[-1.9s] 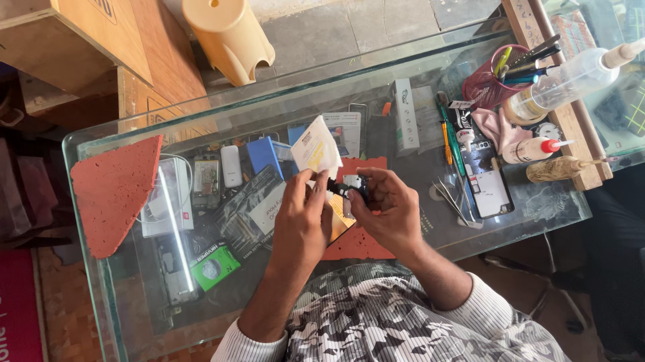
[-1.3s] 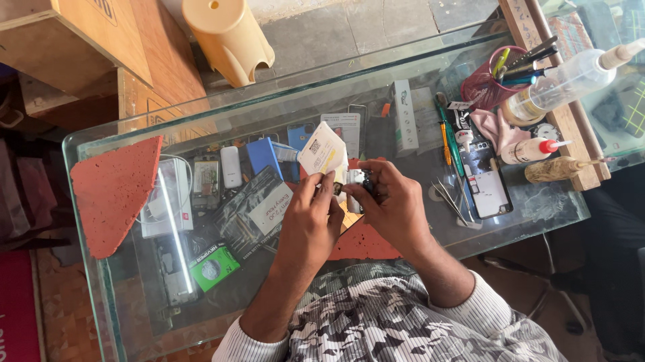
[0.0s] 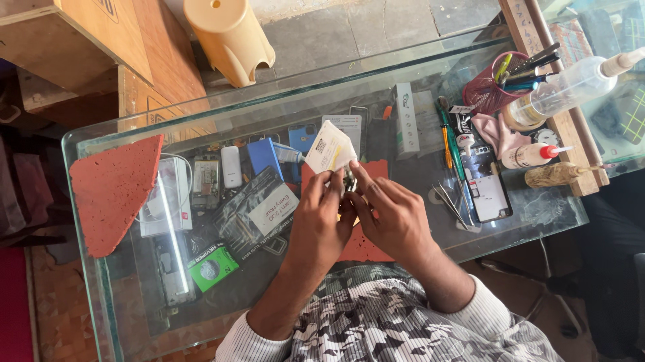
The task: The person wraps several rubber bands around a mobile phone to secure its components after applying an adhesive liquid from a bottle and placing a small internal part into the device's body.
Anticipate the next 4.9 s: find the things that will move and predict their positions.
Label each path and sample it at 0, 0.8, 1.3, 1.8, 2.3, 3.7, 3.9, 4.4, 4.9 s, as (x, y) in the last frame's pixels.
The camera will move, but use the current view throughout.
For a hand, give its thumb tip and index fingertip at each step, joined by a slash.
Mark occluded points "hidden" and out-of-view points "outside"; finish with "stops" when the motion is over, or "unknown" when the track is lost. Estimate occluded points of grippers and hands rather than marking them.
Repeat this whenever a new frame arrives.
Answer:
black smartphone with lit orange screen: (343, 215) (343, 215) (346, 205) (349, 198) (357, 214) (512, 233) (519, 229) (521, 221) (517, 223)
white padded packet with QR code and yellow print: (330, 151) (243, 178) (248, 174) stops
left hand: (347, 203)/(340, 169) (245, 201)/(241, 183) (342, 205)/(317, 194) (358, 212)/(336, 181) (365, 206)/(358, 195) (458, 216)/(461, 201) (465, 211)/(468, 198) (467, 202)/(469, 192) (464, 203)/(468, 193)
right hand: (356, 195)/(354, 163) (399, 187)/(396, 180) (371, 196)/(369, 185) (443, 191)/(445, 186) (462, 228)/(466, 229) (472, 184)/(474, 171) (467, 182)/(468, 170) (461, 182)/(462, 171) (447, 174)/(449, 164)

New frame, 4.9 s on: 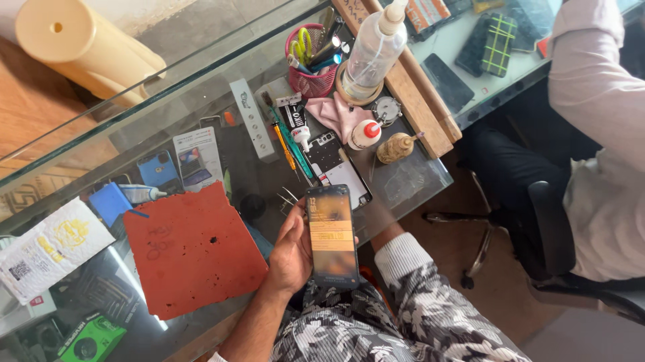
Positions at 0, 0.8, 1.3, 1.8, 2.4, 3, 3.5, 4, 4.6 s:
black smartphone with lit orange screen: (332, 235) (145, 268) (152, 270) (105, 281) (117, 278) (132, 276) (37, 302) (56, 297) (31, 342)
bunch of coloured rubber bands: hidden (222, 285) (78, 261) (117, 245) (91, 256) (69, 257) stops
yellow rubber band: hidden hidden hidden hidden hidden (175, 238) (124, 269) (145, 281) (106, 312)
left hand: (294, 216)/(320, 195) (111, 263)/(131, 237) (140, 282)/(133, 244) (70, 287)/(116, 252) (81, 277)/(141, 243) (96, 281)/(162, 247) (4, 312)/(72, 270) (50, 303)/(75, 256) outside/(23, 297)
right hand: (341, 163)/(340, 152) (294, 263)/(290, 253) (202, 224)/(188, 217) (204, 224)/(207, 218) (195, 228)/(195, 217) (182, 226)/(186, 228) (311, 230)/(252, 252) (120, 313)/(135, 249) (89, 324)/(95, 309)

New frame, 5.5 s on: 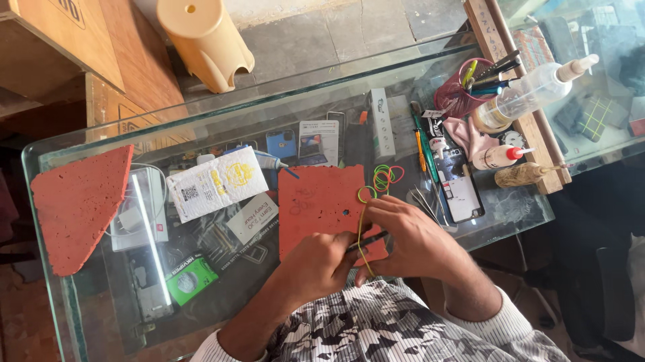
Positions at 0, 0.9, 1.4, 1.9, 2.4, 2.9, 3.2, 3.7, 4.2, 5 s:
black smartphone with lit orange screen: (348, 247) (344, 240) (342, 247) (337, 243) (338, 241) (338, 242) (322, 226) (314, 223) (267, 227) (308, 220)
yellow rubber band: (361, 239) (383, 211) (350, 229) (342, 213) (344, 211) (346, 212) (323, 192) (313, 195) (262, 200) (277, 198)
yellow rubber band: (366, 194) (366, 194) (366, 194) (366, 194) (366, 194) (366, 194) (366, 194) (359, 207) (354, 209) (372, 240)
left hand: (357, 253)/(352, 248) (331, 219)/(351, 229) (350, 226)/(360, 234) (306, 208)/(345, 216) (305, 204)/(347, 212) (312, 204)/(353, 210) (283, 186)/(340, 197) (284, 202)/(336, 196) (240, 204)/(295, 208) (304, 215)/(311, 183)
right hand: (362, 278)/(364, 232) (370, 214)/(378, 167) (366, 240)/(363, 213) (376, 213)/(379, 207) (378, 212)/(381, 203) (378, 212)/(374, 187) (395, 187)/(385, 172) (369, 204)/(370, 203) (522, 209)/(504, 229) (360, 280)/(356, 216)

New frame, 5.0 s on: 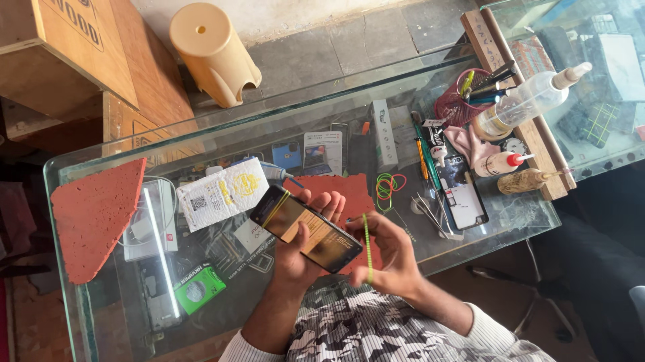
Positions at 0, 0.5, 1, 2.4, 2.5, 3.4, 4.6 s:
black smartphone with lit orange screen: (306, 229) (323, 251) (349, 249) (339, 246) (352, 254) (338, 247) (313, 231)
yellow rubber band: (275, 209) (285, 251) hidden hidden hidden (330, 285) (316, 266)
yellow rubber band: (368, 247) (376, 240) (361, 247) (388, 219) (372, 243) (345, 212) (311, 198)
left hand: (302, 225)/(308, 194) (338, 278)/(317, 201) (355, 257)/(351, 267) (327, 227)/(352, 233) (354, 248)/(361, 257) (304, 221)/(348, 225) (277, 200)/(328, 206)
right hand: (357, 287)/(353, 225) (362, 249)/(363, 237) (367, 256)/(362, 250) (374, 236)/(378, 179) (363, 264)/(355, 213) (383, 214)/(387, 208) (402, 187)/(402, 182)

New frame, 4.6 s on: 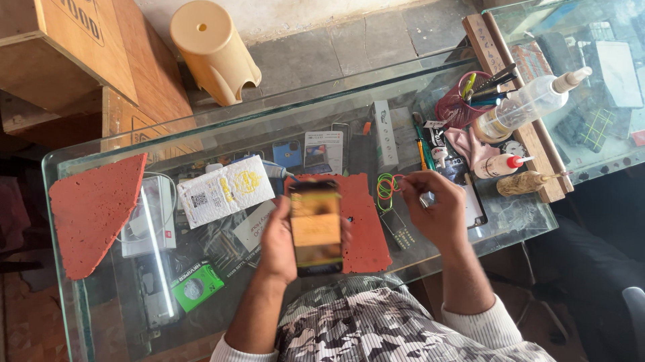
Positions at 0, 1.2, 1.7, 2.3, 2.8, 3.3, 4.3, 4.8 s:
black smartphone with lit orange screen: (316, 228) (324, 230) (320, 237) (275, 236) (301, 223) (337, 253) (343, 222) (315, 213)
yellow rubber band: (319, 263) (328, 260) (323, 267) (284, 264) (329, 246) (337, 233) (351, 209) (314, 178)
yellow rubber band: (314, 195) (322, 205) (318, 215) (270, 215) (274, 204) (309, 263) (315, 259) (318, 257)
pink rubber band: (399, 183) (362, 209) (356, 218) (394, 211) (372, 233) (373, 231) (360, 218) (372, 214)
left hand: (280, 197)/(331, 204) (295, 220)/(348, 210) (288, 229)/(341, 215) (258, 233)/(297, 216) (301, 219)/(307, 195) (321, 219)/(330, 199) (335, 221)/(350, 234) (279, 187)/(334, 197)
right hand: (405, 186)/(404, 181) (372, 204)/(370, 210) (367, 214)/(364, 218) (578, 196)/(571, 186) (358, 290)/(361, 211) (370, 251)/(363, 239) (378, 227)/(396, 219) (448, 225)/(444, 242)

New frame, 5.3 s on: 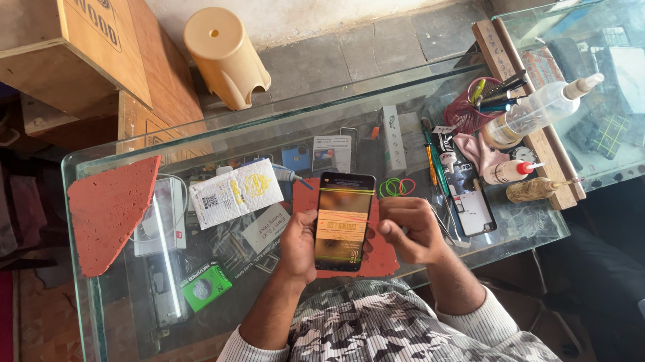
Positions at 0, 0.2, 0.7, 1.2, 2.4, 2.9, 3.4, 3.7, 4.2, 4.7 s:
black smartphone with lit orange screen: (343, 222) (317, 215) (334, 216) (362, 248) (342, 232) (326, 221) (331, 232) (340, 245) (338, 241) (307, 219)
yellow rubber band: (347, 191) (314, 181) (328, 190) (374, 236) (349, 197) (331, 189) (335, 203) (348, 218) (347, 215) (297, 191)
yellow rubber band: (338, 262) (323, 257) (346, 252) hidden (334, 272) (320, 258) (328, 266) (331, 277) (329, 273) (320, 248)
pink rubber band: (358, 220) (381, 199) (387, 188) (387, 243) (343, 220) (327, 210) (333, 224) (342, 237) (340, 233) (304, 208)
left hand: (313, 210)/(359, 211) (299, 195)/(340, 205) (317, 206)/(341, 201) (366, 250)/(362, 267) (316, 202)/(363, 216) (294, 201)/(331, 203) (300, 209)/(334, 212) (315, 214)/(350, 226) (317, 206)/(356, 225) (270, 204)/(324, 197)
right hand: (384, 226)/(400, 237) (489, 192)/(466, 217) (385, 205)/(406, 155) (372, 267)/(376, 196) (376, 228)/(378, 218) (410, 200)/(407, 197) (378, 212)/(382, 179) (377, 226)/(373, 201) (384, 217)/(378, 198) (398, 199)/(398, 191)

